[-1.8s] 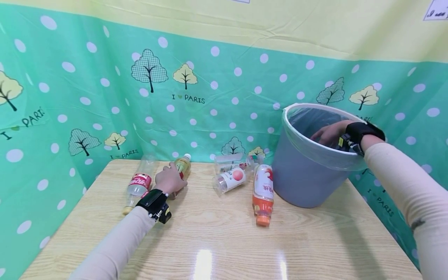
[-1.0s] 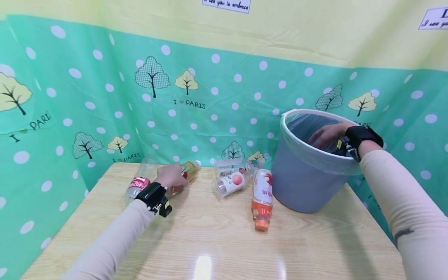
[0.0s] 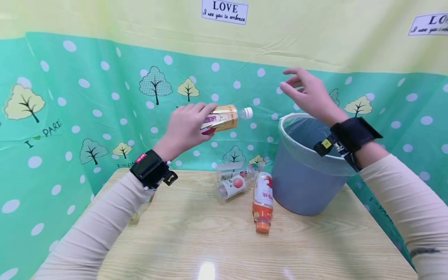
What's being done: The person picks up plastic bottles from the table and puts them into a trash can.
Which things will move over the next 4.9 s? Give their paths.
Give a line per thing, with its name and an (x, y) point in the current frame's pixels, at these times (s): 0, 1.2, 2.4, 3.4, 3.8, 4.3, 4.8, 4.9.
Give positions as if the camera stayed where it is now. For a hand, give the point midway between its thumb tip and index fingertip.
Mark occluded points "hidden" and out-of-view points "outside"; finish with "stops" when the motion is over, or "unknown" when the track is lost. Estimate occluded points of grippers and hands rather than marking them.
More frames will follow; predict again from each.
red and gold labeled tea bottle with white cap: (220, 119) (238, 129) (258, 97) (295, 64) (309, 64) (321, 83) (324, 94) (324, 96)
clear cola bottle with red label and yellow cap: (143, 207) (143, 207) (143, 207) (143, 207) (145, 188) (148, 185) stops
left hand: (211, 120) (234, 126) (172, 133) (142, 169) (144, 178) (147, 182) stops
right hand: (281, 79) (235, 126) (261, 97) (299, 68) (308, 70) (313, 81) (317, 91) (316, 94)

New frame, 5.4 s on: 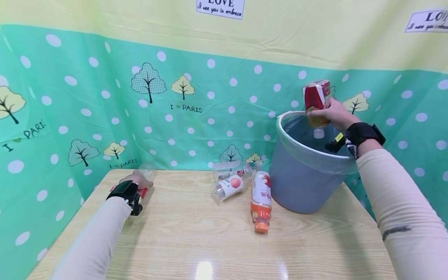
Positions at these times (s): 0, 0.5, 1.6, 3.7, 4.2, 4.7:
red and gold labeled tea bottle with white cap: (318, 106) (310, 117) (302, 132) hidden hidden hidden
clear cola bottle with red label and yellow cap: (142, 188) (142, 187) (142, 186) (160, 183) (164, 180) (171, 164)
left hand: (139, 183) (138, 181) (140, 183) (161, 176) (166, 173) (176, 159)
right hand: (309, 105) (305, 119) (303, 141) unknown

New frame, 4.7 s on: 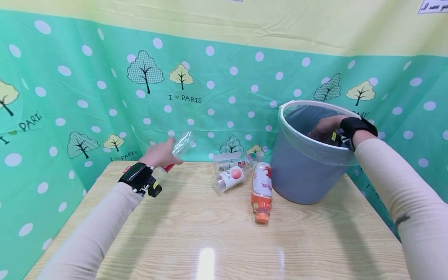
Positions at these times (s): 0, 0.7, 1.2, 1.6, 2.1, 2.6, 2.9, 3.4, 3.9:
clear cola bottle with red label and yellow cap: (170, 157) (188, 132) (209, 117) (216, 116) (218, 121) (223, 124) (225, 124) (239, 101) (264, 61)
left hand: (175, 151) (193, 131) (215, 116) (222, 116) (221, 120) (231, 117) (234, 118) (237, 111) (241, 126)

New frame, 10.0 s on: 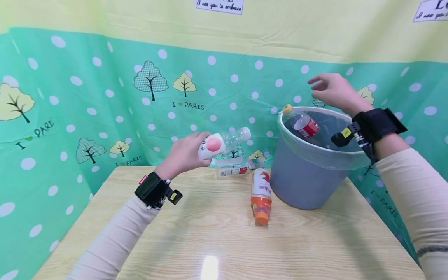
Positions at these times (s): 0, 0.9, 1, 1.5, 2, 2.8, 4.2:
clear bottle with white peach label: (217, 145) (239, 138) (240, 138) (244, 141) (251, 132) (292, 80) (316, 127)
left hand: (207, 149) (227, 137) (229, 138) (233, 142) (226, 138) (232, 153) (259, 186)
right hand: (310, 86) (237, 136) (236, 138) (237, 138) (244, 132) (286, 83) (318, 131)

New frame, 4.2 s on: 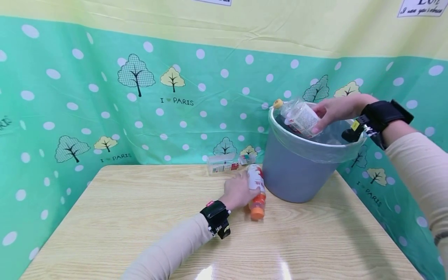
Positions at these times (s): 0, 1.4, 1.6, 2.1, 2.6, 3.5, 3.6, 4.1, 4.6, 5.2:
orange and white bottle with orange cap: (256, 191) (251, 190) (248, 188) (243, 186) (238, 189) (220, 148) (220, 141) (232, 126) (239, 129) (245, 128)
left hand: (251, 182) (256, 187) (252, 188) (235, 190) (222, 194) (203, 158) (203, 151) (212, 134) (217, 132) (217, 134)
right hand: (308, 126) (301, 146) (301, 147) (302, 146) (301, 147) (287, 99) (281, 92) (239, 111) (230, 134) (236, 135)

